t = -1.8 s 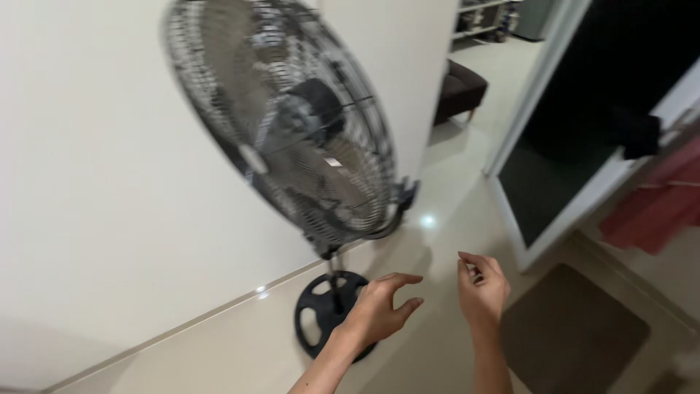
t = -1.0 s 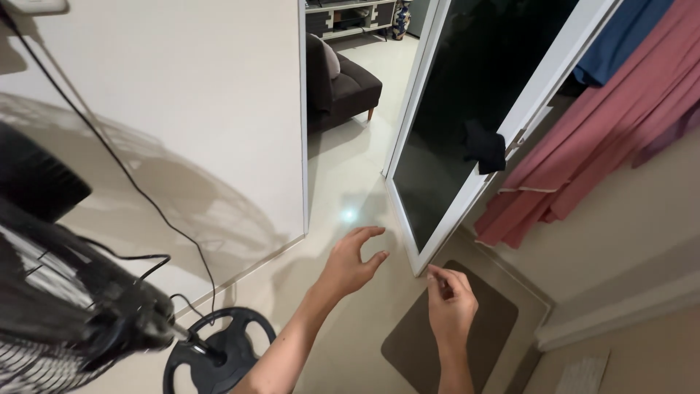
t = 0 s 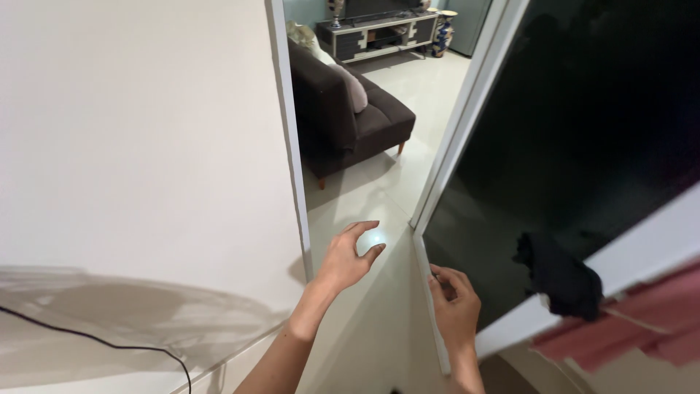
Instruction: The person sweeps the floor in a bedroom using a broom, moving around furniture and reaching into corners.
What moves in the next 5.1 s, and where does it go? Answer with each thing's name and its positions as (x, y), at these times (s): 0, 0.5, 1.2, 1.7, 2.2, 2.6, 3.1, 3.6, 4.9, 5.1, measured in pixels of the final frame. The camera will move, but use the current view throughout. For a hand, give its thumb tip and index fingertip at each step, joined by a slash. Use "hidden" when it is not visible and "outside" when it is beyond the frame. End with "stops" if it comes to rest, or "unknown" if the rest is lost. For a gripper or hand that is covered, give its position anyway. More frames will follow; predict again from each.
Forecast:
green broom with grey handle: hidden hidden (271, 171) (271, 171) (271, 171) (271, 171) (232, 166) (286, 115) (375, 203) (377, 221)
left hand: (382, 248)/(376, 223) (396, 165)/(384, 150) (345, 124)/(321, 117) (315, 99)/(286, 102) (251, 110)/(224, 126) (237, 126)/(217, 139) (239, 126)/(224, 150) (262, 90)/(278, 102) (371, 181)/(383, 195) (366, 207)/(380, 221)
right hand: (432, 277)/(434, 267) (428, 171)/(427, 165) (358, 127)/(355, 123) (295, 127)/(292, 136) (244, 163)/(235, 164) (226, 186)/(206, 185) (230, 191)/(234, 190) (273, 166)/(277, 167) (372, 282)/(368, 290) (376, 304)/(372, 315)

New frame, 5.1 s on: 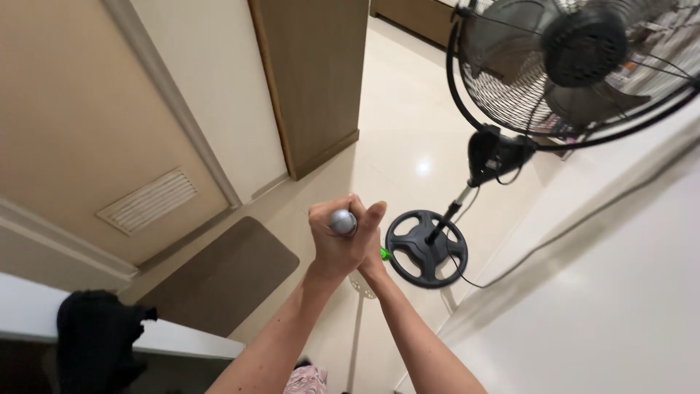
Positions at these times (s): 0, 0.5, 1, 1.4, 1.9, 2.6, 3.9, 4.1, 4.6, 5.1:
green broom with grey handle: (361, 239) (338, 126) (348, 55) (376, 3) outside outside outside outside outside outside
left hand: (382, 204)/(358, 231) (357, 102)/(336, 123) (370, 45)/(346, 60) (396, 2)/(374, 13) outside outside outside outside outside outside
right hand: (342, 216)/(344, 214) (342, 143)/(341, 150) (372, 93)/(364, 104) (387, 43)/(383, 56) (406, 24)/(401, 34) outside/(439, 3) outside outside outside outside

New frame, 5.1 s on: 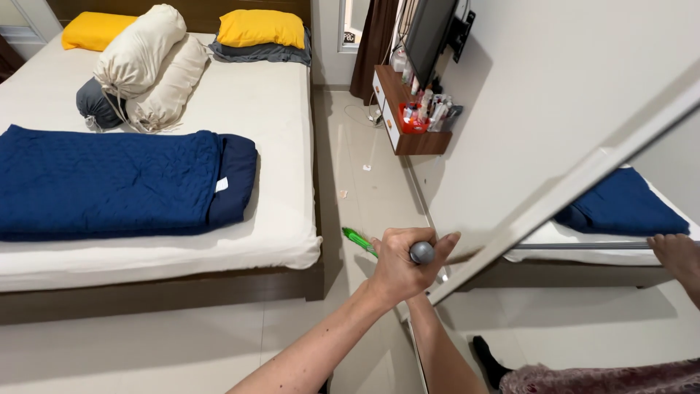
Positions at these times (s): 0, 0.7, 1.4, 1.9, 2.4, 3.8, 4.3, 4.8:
green broom with grey handle: (398, 253) (378, 138) (386, 80) (366, 55) (346, 39) (338, 17) stops
left hand: (452, 237)/(424, 265) (405, 111)/(387, 128) (410, 54)/(399, 70) (382, 29)/(372, 43) (359, 13)/(351, 20) (349, 16)/(342, 19) (347, 14)/(339, 16) (348, 1)/(339, 5)
right hand: (374, 248)/(387, 255) (386, 151)/(380, 159) (382, 94)/(379, 101) (381, 65)/(374, 79) (347, 54)/(347, 63) (333, 29)/(335, 21) (332, 29)/(330, 20) (331, 39)/(333, 37)

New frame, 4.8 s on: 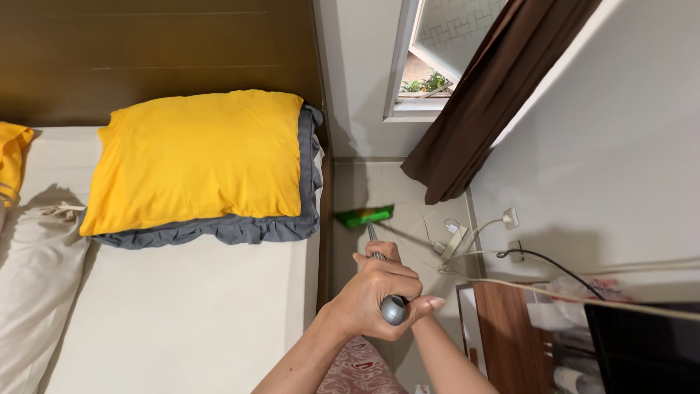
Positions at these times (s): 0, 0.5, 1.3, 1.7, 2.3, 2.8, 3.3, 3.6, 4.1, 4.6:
green broom with grey handle: (377, 254) (371, 292) (382, 361) (406, 276) (445, 214) (447, 203) (478, 189) (466, 197) (470, 223) (445, 192)
left hand: (438, 304)/(392, 312) (418, 348)/(388, 358) outside (452, 348)/(436, 348) (495, 267)/(461, 266) (481, 247)/(461, 253) (547, 253)/(507, 248) (514, 243)/(479, 237) (517, 266)/(479, 260) (497, 238)/(460, 235)
right hand: (360, 264)/(367, 251) (355, 296)/(359, 276) (368, 327)/(361, 311) (389, 279)/(394, 263) (421, 218)/(428, 207) (431, 199)/(441, 203) (453, 193)/(470, 191) (441, 200)/(452, 205) (436, 227)/(449, 240) (416, 207)/(428, 194)

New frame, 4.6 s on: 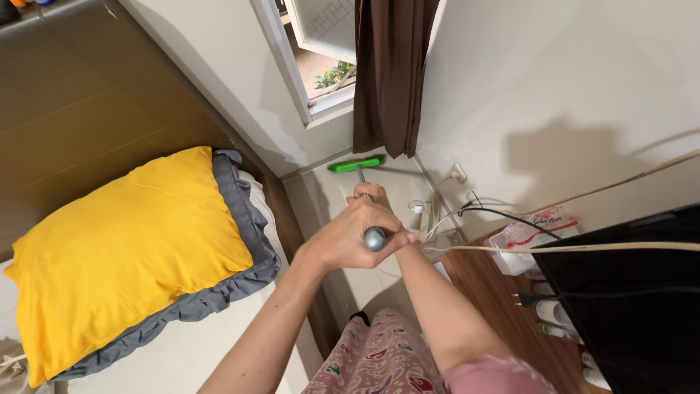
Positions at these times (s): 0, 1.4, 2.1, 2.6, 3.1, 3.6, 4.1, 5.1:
green broom with grey handle: (365, 197) (354, 383) (365, 294) (385, 261) (403, 297) (376, 257) (387, 249) (384, 227)
left hand: (413, 239)/(379, 251) outside (428, 390)/(410, 373) (417, 372)/(428, 300) (386, 306)/(388, 281) (380, 264)/(387, 246) (378, 203)/(384, 190) (391, 193)/(399, 193)
right hand: (354, 212)/(360, 195) (332, 344)/(345, 347) (380, 293)/(376, 277) (395, 288)/(396, 281) (432, 362)/(442, 355) (380, 280)/(388, 279) (403, 288)/(406, 287) (382, 230)/(386, 243)

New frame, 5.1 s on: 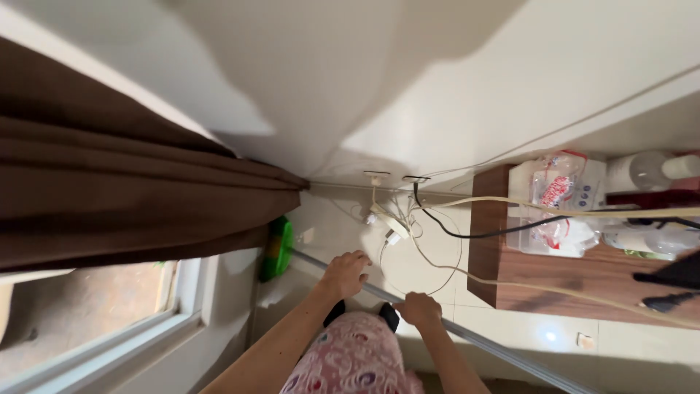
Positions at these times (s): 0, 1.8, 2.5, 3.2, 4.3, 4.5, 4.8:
green broom with grey handle: (392, 299) hidden (383, 302) (437, 311) (517, 374) (488, 381) (525, 391)
cream power strip with cord and chargers: (390, 222) (345, 234) (273, 238) (235, 228) (293, 230) stops
left hand: (364, 278)/(368, 265) (350, 243)/(357, 227) (290, 241)/(286, 223) (246, 230)/(243, 223) (298, 229)/(294, 217) (301, 231)/(299, 216) (306, 237)/(306, 217)

